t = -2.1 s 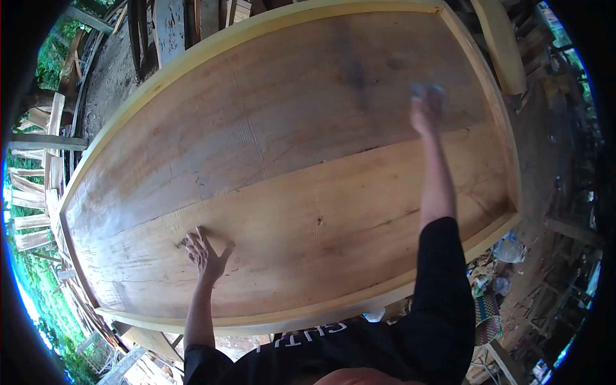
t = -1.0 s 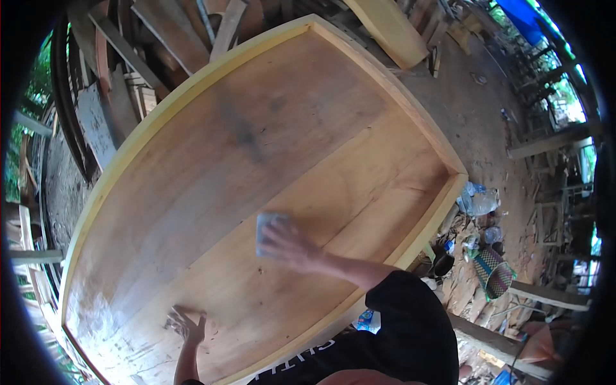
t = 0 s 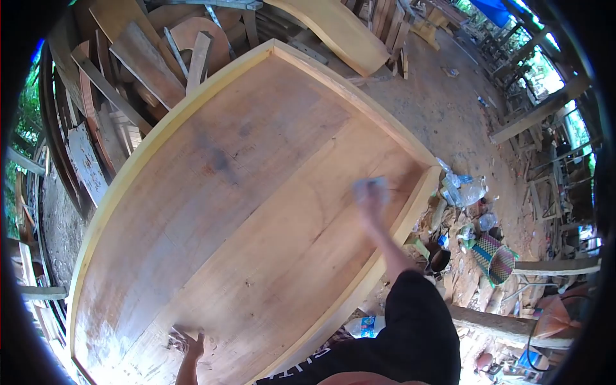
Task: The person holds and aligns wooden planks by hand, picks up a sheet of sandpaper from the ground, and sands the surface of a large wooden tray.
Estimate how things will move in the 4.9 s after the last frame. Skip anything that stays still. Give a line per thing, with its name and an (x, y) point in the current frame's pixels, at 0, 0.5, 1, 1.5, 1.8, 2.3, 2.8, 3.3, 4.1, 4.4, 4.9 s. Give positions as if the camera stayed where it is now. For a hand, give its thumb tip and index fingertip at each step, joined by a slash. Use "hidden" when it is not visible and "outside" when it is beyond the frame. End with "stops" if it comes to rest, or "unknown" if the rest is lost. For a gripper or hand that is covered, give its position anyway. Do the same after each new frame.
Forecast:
blue-grey sandpaper sheet: (371, 191) (360, 187) (280, 252) (229, 307) (332, 265) (346, 208) (410, 163) (382, 196) (433, 163) (406, 219) (322, 344)
right hand: (359, 194)/(361, 187) (336, 195)/(342, 181) (275, 263)/(283, 247) (238, 312)/(232, 302) (311, 274)/(316, 262) (328, 218)/(344, 202) (402, 168)/(411, 162) (392, 204)/(391, 189) (430, 170)/(435, 163) (401, 234)/(407, 220) (321, 356)/(324, 343)

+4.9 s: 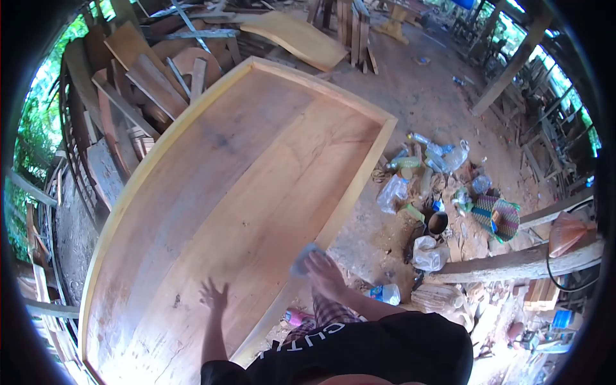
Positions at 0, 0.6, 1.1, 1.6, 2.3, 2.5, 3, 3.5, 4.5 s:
blue-grey sandpaper sheet: (307, 260) (295, 282) (273, 308) (267, 316) (249, 341) (258, 330) (245, 351) (454, 303) (262, 327)
left hand: (229, 286)/(207, 278) (274, 341)/(249, 325) (271, 344)/(248, 329) (271, 338)/(255, 326) (259, 350)/(242, 342) (253, 358)/(237, 348) (247, 368)/(232, 356) (245, 369)/(232, 356) (241, 372)/(228, 359)
right hand: (308, 276)/(308, 259) (301, 294)/(299, 281) (284, 317)/(274, 308) (279, 321)/(267, 315) (258, 346)/(247, 344) (269, 333)/(257, 333) (249, 352)/(248, 352) (391, 328)/(412, 317) (276, 333)/(259, 330)

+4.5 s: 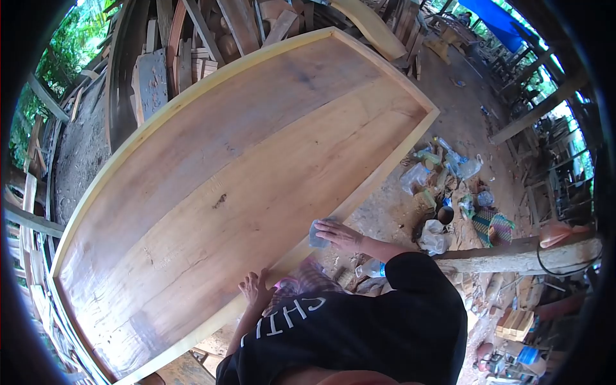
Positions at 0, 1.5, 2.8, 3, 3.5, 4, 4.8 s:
blue-grey sandpaper sheet: (321, 233) (193, 332) (137, 286) (152, 192) (129, 205) (136, 325) (101, 262)
left hand: (276, 290)/(266, 271) (203, 346)/(197, 353) (156, 347)/(158, 362) (155, 346)/(157, 362) (155, 347)/(156, 363) (155, 348)/(155, 363) (147, 361)/(148, 374)
right hand: (331, 242)/(318, 234) (196, 331)/(190, 327) (146, 290)/(135, 290) (145, 206)/(143, 196) (132, 215)/(126, 210) (143, 323)/(134, 325) (108, 273)/(102, 270)

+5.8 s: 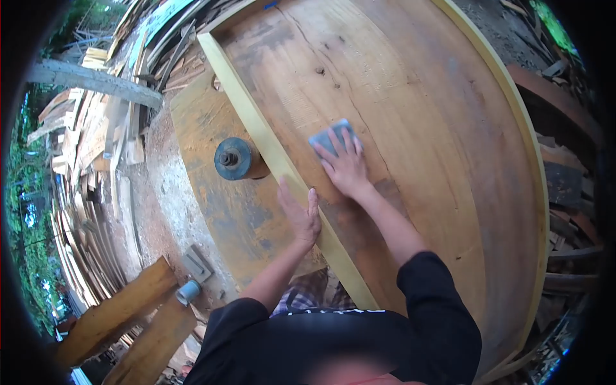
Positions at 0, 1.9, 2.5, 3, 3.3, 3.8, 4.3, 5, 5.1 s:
blue-grey sandpaper sheet: (334, 141) (432, 278) (414, 304) (447, 337) (427, 306) (452, 301) (492, 337) (527, 292) (522, 261)
left hand: (314, 193)/(282, 180) (394, 231)/(393, 219) unknown
right hand: (329, 163)/(321, 145) (420, 283)/(431, 281) (408, 312)/(419, 305) (433, 338)/(445, 334) (415, 316)/(424, 307) (448, 310)/(456, 303) (493, 324)/(496, 326) (523, 285)/(527, 284) (507, 262)/(520, 259)

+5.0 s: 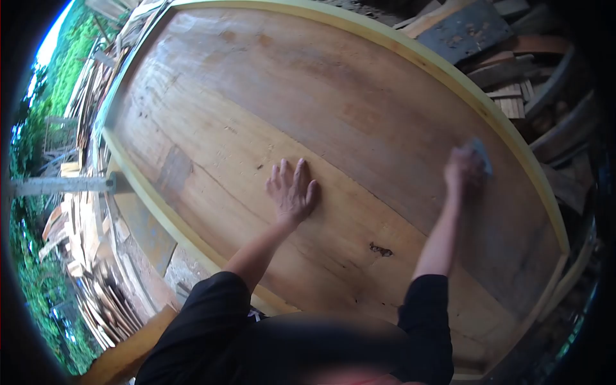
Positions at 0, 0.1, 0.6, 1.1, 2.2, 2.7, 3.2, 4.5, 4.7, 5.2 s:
blue-grey sandpaper sheet: (478, 159) (391, 114) (510, 193) (329, 75) (434, 208) (353, 251) (343, 198) (269, 237) (277, 232) (315, 179)
left hand: (316, 184)/(303, 162) (316, 185)/(302, 163) (315, 184)/(296, 161) (316, 184)/(297, 161) (313, 182)/(298, 162) (342, 297)/(350, 269) (332, 226)/(341, 202) (226, 239)/(220, 217) (239, 258)/(236, 237) (234, 245)/(231, 220)
right hand: (454, 152)/(470, 147) (360, 132)/(375, 114) (500, 172)/(510, 175) (310, 94)/(317, 76) (399, 220)/(418, 207) (338, 286)/(348, 264) (341, 216)/(342, 202) (263, 256)/(265, 232) (275, 247)/(273, 227) (312, 192)/(314, 177)

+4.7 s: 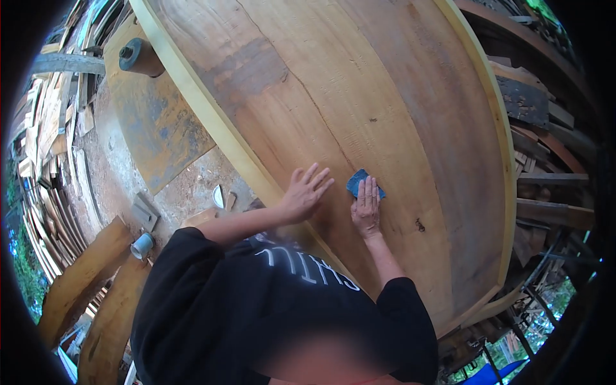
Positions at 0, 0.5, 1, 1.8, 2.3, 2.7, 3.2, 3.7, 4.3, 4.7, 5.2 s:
blue-grey sandpaper sheet: (364, 186) (416, 157) (422, 143) (358, 159) (383, 129) (464, 179) (410, 104) (319, 75) (308, 162) (466, 229) (421, 227)
left hand: (321, 202)/(330, 179) (330, 188)/(343, 162) (305, 139)/(306, 108) (343, 170)/(360, 163) (374, 121)/(381, 121) (327, 137)/(334, 121) unknown
right hand: (353, 198)/(364, 181) (407, 165)/(415, 155) (424, 150)/(428, 142) (357, 175)/(356, 165) (381, 131)/(385, 124) (458, 177)/(460, 178) (410, 114)/(406, 107) (325, 83)/(320, 74) (308, 176)/(308, 165) (458, 227)/(462, 224) (422, 237)/(425, 230)

